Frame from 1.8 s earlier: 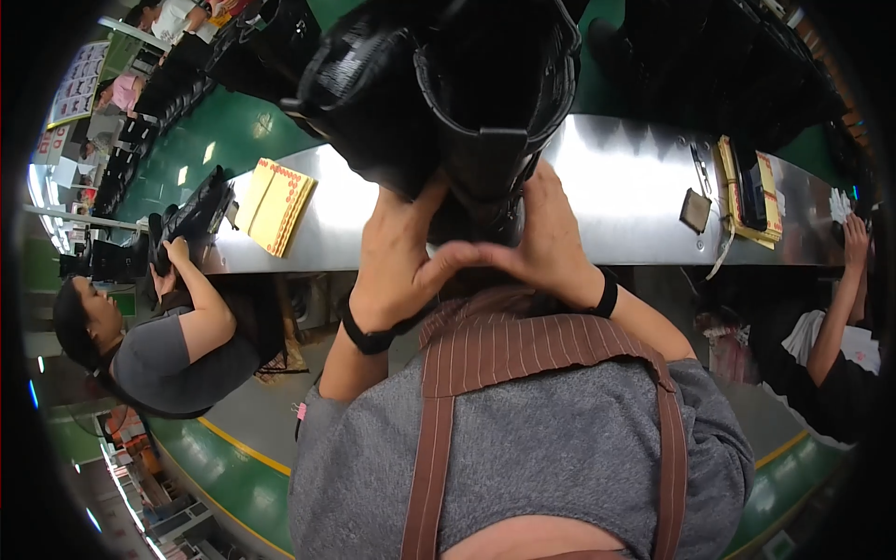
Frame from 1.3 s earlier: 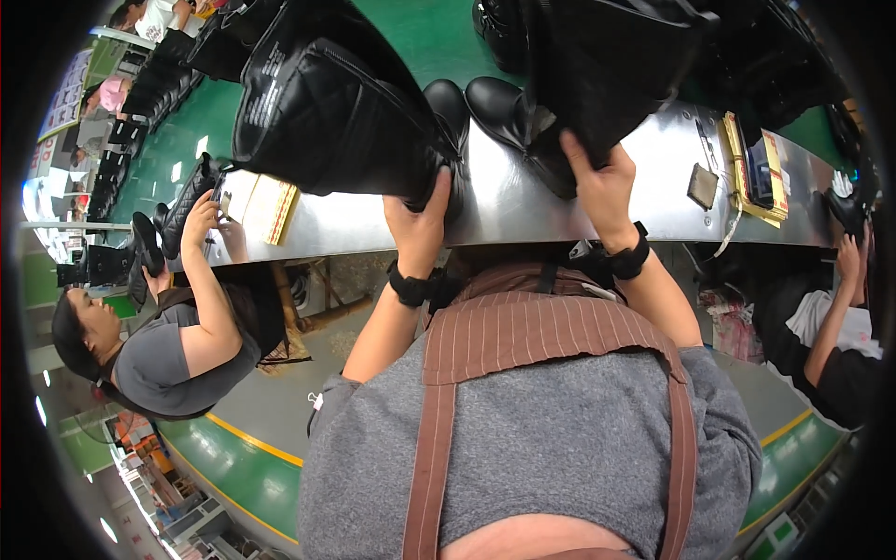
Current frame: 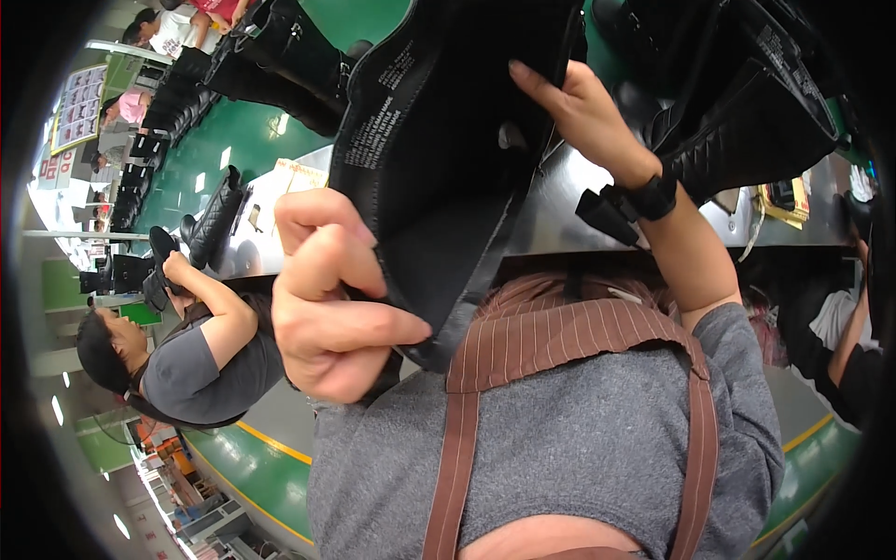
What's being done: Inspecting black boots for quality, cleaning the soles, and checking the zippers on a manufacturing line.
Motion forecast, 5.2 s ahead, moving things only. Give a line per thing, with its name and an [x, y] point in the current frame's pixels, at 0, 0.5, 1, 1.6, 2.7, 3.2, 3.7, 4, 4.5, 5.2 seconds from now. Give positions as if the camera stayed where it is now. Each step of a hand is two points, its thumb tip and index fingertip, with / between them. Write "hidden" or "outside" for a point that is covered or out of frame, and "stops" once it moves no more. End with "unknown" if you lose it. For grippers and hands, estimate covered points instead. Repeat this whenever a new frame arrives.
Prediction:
tall black quilted boot: [441, 168] [447, 135] [412, 121] [418, 110] [428, 115] [428, 115] [428, 115] [428, 115] [428, 115] [410, 128]
tall black quilted boot: [735, 119] [735, 119] [735, 119] [735, 119] [736, 118] [748, 133] [734, 133] [741, 129] [722, 109] [706, 128]
left hand: [393, 358]/[421, 320] [445, 249]/[426, 221] [480, 186]/[411, 146] [495, 197]/[478, 173] [643, 177]/[636, 173] [663, 165]/[659, 184] [644, 185]/[644, 202] [670, 162]/[671, 188] [609, 189]/[618, 188] [515, 189]/[498, 154]
right hand: [507, 69]/[500, 82] [516, 65]/[514, 83] [525, 186]/[522, 180] [494, 147]/[505, 185] [658, 191]/[673, 169] [667, 192]/[679, 161] [660, 210]/[671, 181] [659, 207]/[669, 184] [653, 212]/[665, 177] [637, 190]/[635, 161]

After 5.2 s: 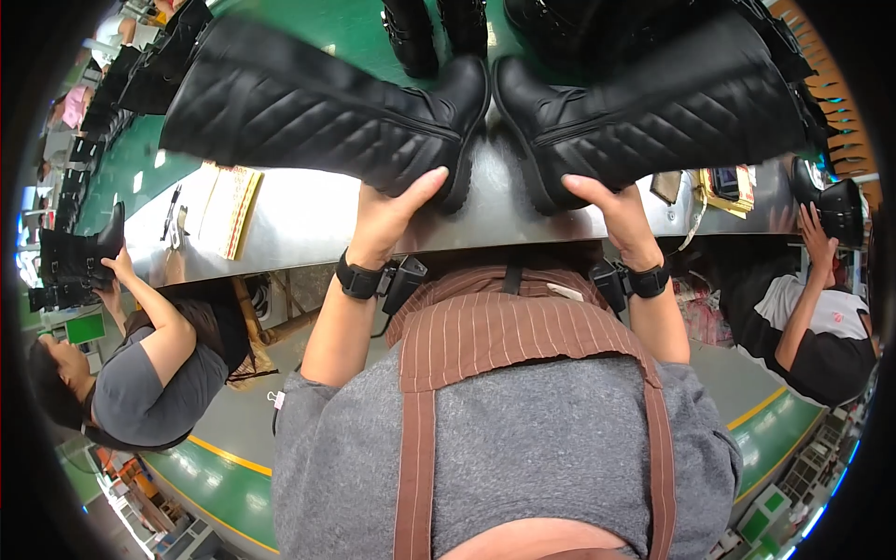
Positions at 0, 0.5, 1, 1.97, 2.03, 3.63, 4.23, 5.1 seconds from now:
tall black quilted boot: [336, 119] [371, 137] [534, 186] [406, 39] [406, 42] [457, 32] outside outside
tall black quilted boot: [651, 119] [620, 127] [672, 184] [587, 48] [590, 53] [612, 59] [516, 73] [483, 95]
left hand: [443, 181]/[427, 145] [437, 163]/[461, 137] [454, 161]/[433, 95] [370, 144]/[431, 119] [368, 147]/[426, 119] [422, 154]/[476, 126] [494, 170]/[425, 20] [501, 170]/[482, 87]
right hand: [573, 180]/[572, 152] [589, 167]/[549, 144] [539, 189]/[528, 156] [628, 144]/[580, 121] [632, 144]/[584, 121] [567, 228]/[587, 110] [514, 189]/[514, 121] [609, 167]/[624, 111]

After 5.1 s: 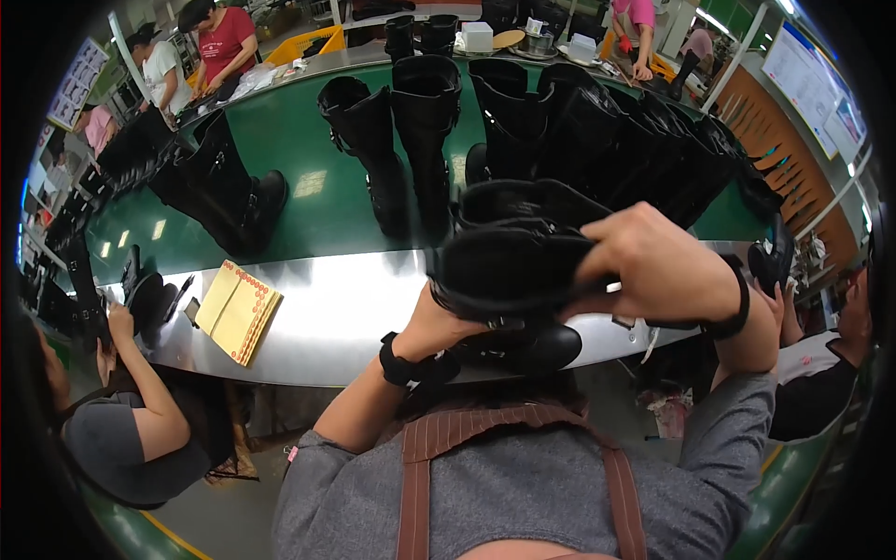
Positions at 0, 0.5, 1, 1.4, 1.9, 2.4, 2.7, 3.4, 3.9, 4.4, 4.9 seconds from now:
tall black quilted boot: [518, 207] outside [534, 47] [495, 75] stops
tall black quilted boot: [511, 287] [597, 29] [508, 49] [465, 70] stops
black buckled boot: [367, 147] [367, 147] [367, 147] [367, 147] [367, 147] [367, 147] [349, 134] [296, 141] [290, 148] [256, 145] [256, 145]
black buckled boot: [427, 133] [427, 133] [427, 133] [427, 133] [427, 133] [427, 133] [405, 123] [345, 140] [342, 133] [322, 121] [322, 121]
left hand: [500, 321]/[486, 256] [356, 236]/[378, 230] [376, 254]/[384, 251] [384, 257]/[390, 254] [382, 249]/[385, 249] [397, 241]/[387, 232] [427, 183]/[383, 159] [342, 167]/[329, 162] [356, 181]/[330, 177] [390, 210]/[368, 207] [519, 218]/[494, 176]

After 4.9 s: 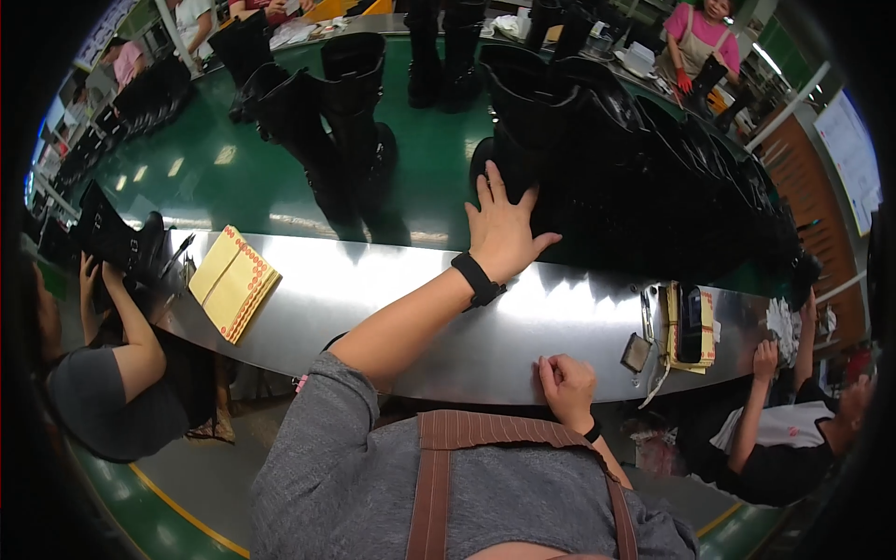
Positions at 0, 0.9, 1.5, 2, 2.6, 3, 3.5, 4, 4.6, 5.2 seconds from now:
black buckled boot: [525, 133] [351, 157] [304, 189] [305, 207] [320, 202] [334, 204] [344, 209] [346, 220] [287, 216] [209, 239]
black buckled boot: hidden [440, 249] [438, 270] [439, 259] [439, 258] [442, 261] [452, 259] [443, 272] [360, 257] [287, 261]
left hand: [547, 234]/[530, 184] [392, 286]/[383, 263] [398, 317]/[396, 293] [418, 318]/[417, 297] [423, 320]/[420, 297] [429, 321]/[428, 301] [434, 323]/[418, 290] [423, 320]/[425, 301] [380, 310]/[370, 287] [310, 301]/[295, 285]

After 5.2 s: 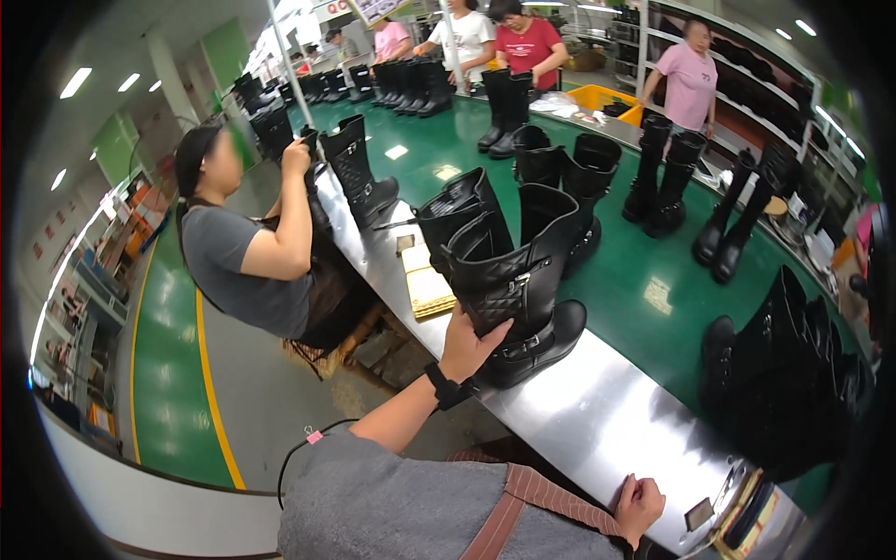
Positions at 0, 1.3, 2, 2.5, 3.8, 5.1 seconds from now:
tall black quilted boot: [749, 224] [749, 224] [749, 224] [749, 224] [749, 224] [725, 202]
black buckled boot: [462, 231] [505, 283] [548, 291] [449, 220] [478, 220] [478, 220]
black buckled boot: [521, 287] [547, 311] [597, 334] [515, 299] [530, 301] [530, 301]
left hand: [508, 326]/[504, 308] [496, 372]/[488, 361] [499, 392]/[495, 373] [470, 376]/[468, 355] [702, 262]/[695, 268] [700, 287]/[672, 280]
right hand: [635, 478]/[635, 493] [606, 450]/[616, 456] [614, 465]/[623, 466] [592, 464]/[603, 468] [632, 503]/[638, 521] [648, 492]/[653, 499]

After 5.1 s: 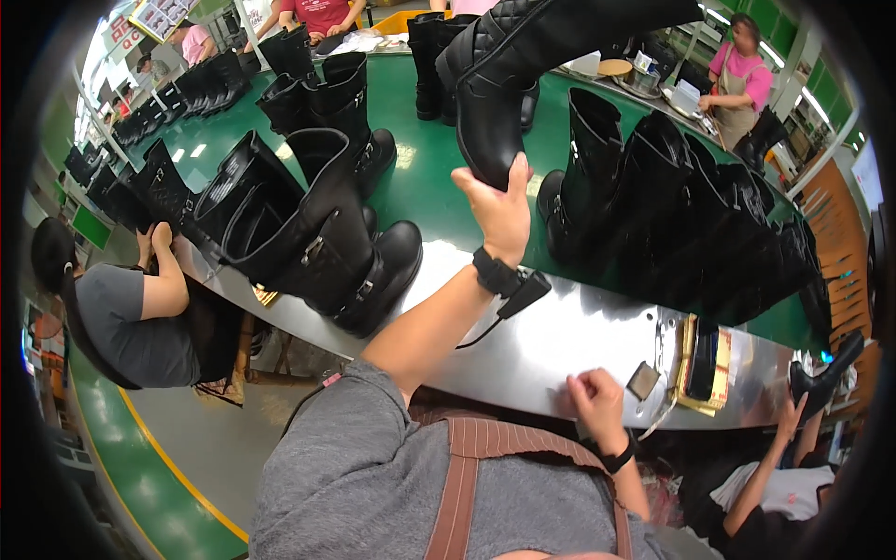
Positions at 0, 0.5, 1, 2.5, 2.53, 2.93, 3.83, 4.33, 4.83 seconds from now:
tall black quilted boot: [525, 63] [683, 251] [570, 255] [559, 269] [559, 269] [564, 263] [588, 288] [558, 259] [484, 226]
small brown cleaning block: [643, 381] [643, 381] [643, 381] [550, 358] [553, 353] [549, 314] [628, 351] stops
left hand: [522, 157]/[489, 161] [547, 337]/[541, 290] [495, 264]/[495, 255] [497, 271]/[498, 256] unknown
right hand: [572, 379]/[582, 384] [569, 300]/[615, 244] [571, 360]/[599, 332] [535, 339]/[553, 327] [538, 338]/[557, 327] [531, 312]/[549, 297] [558, 391]/[578, 339] [508, 365]/[553, 320] [480, 375]/[492, 340]

